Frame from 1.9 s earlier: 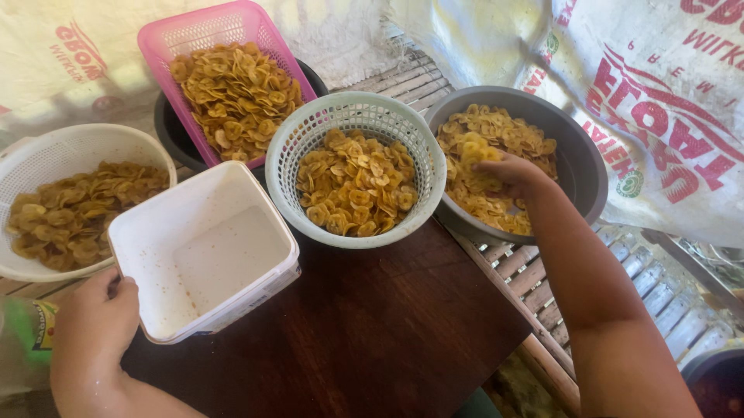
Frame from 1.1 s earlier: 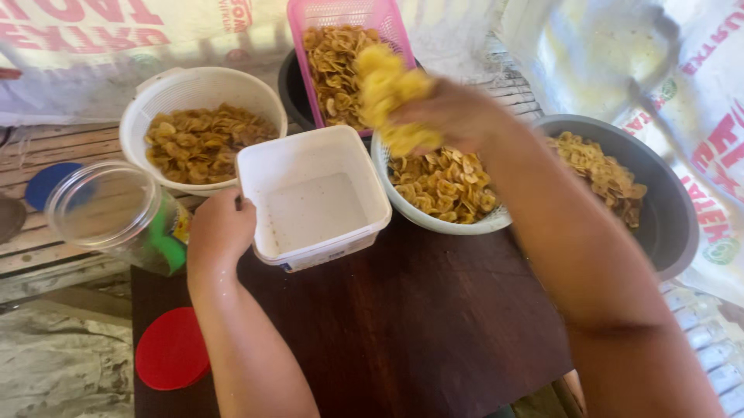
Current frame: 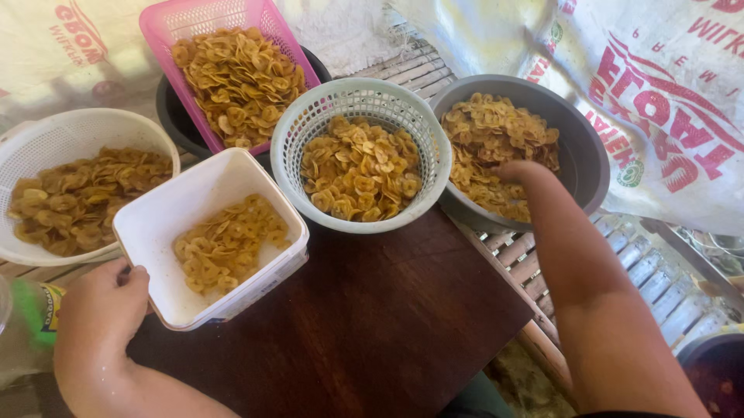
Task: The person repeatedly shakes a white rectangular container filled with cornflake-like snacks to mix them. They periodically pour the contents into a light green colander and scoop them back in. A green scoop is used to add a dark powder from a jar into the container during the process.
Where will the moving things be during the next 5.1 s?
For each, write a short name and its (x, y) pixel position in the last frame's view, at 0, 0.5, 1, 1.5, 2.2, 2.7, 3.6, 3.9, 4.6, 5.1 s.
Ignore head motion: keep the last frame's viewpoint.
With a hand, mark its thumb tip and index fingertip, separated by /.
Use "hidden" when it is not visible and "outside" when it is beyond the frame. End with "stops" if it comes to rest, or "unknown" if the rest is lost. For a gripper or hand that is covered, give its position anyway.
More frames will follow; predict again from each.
white square plastic container: (212, 237) (215, 242) (213, 241) (213, 243) (205, 238) (195, 256) (169, 265) stops
clear plastic jar with yellow label: (23, 325) (23, 325) (23, 325) (23, 325) (23, 325) (23, 325) (72, 286) (80, 281) (6, 264) outside
green plastic scoop: (30, 311) (30, 311) (30, 311) (30, 311) (30, 311) (30, 311) (73, 307) (106, 295) (63, 228) (172, 197)
handful of banana chips: (230, 244) (233, 247) (231, 247) (230, 247) (222, 243) (212, 262) hidden hidden hidden hidden
handful of banana chips: hidden hidden (476, 192) (478, 173) (510, 68) (232, 191) hidden hidden hidden hidden
left hand: (140, 270)/(134, 267) (142, 275)/(133, 270) (140, 274)/(135, 270) (141, 274)/(137, 270) (137, 265)/(137, 263) (111, 269)/(93, 263) outside (8, 315)/outside outside (23, 181)/(2, 173)
right hand: (484, 176)/(499, 182) (448, 183)/(463, 181) (449, 186)/(456, 184) (478, 153)/(472, 150) (502, 99)/(501, 51) (213, 183)/(192, 161) (55, 298)/(29, 288) (108, 272)/(105, 264) (143, 228)/(138, 222) (230, 201)/(230, 191)

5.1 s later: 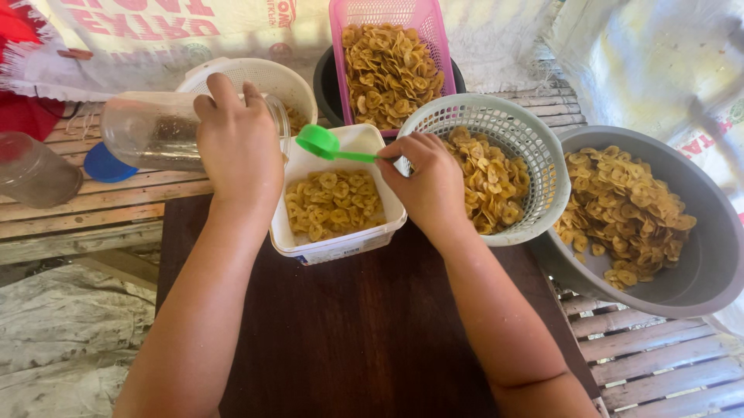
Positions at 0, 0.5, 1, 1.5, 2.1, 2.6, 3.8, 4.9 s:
white square plastic container: (336, 194) (336, 194) (336, 194) (336, 194) (336, 194) (336, 194) (324, 194) (321, 188)
clear plastic jar with yellow label: (186, 132) (177, 126) (176, 128) (176, 136) (175, 139) (237, 155) (125, 206) (125, 206)
green plastic scoop: (331, 147) (339, 151) (342, 151) (342, 152) (344, 149) (271, 133) (154, 196) (154, 196)
left hand: (249, 102)/(240, 92) (246, 101)/(237, 87) (246, 108)/(240, 83) (246, 117)/(240, 91) (257, 124)/(246, 100) (212, 126)/(211, 105) (259, 174)/(230, 172) (262, 198)/(263, 182)
right hand: (381, 163)/(385, 156) (388, 170)/(394, 164) (391, 169)/(398, 163) (394, 169)/(402, 162) (401, 164)/(407, 158) (354, 147)/(356, 142) (374, 180)/(382, 152) (398, 186)/(392, 140)

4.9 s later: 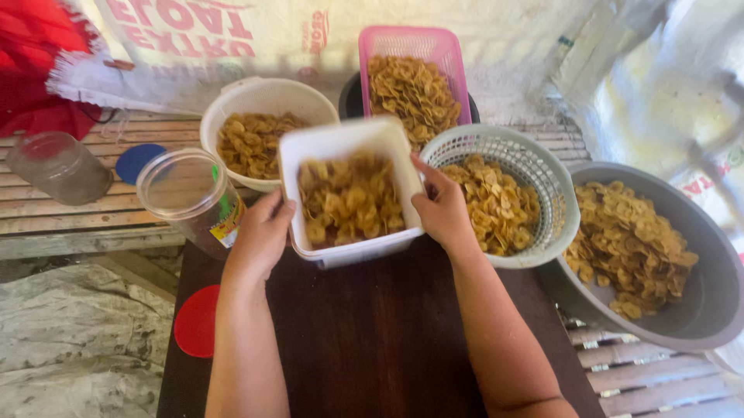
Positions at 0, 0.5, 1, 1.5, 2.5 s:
white square plastic container: (351, 190) (348, 172) (352, 163) (352, 166) (358, 173)

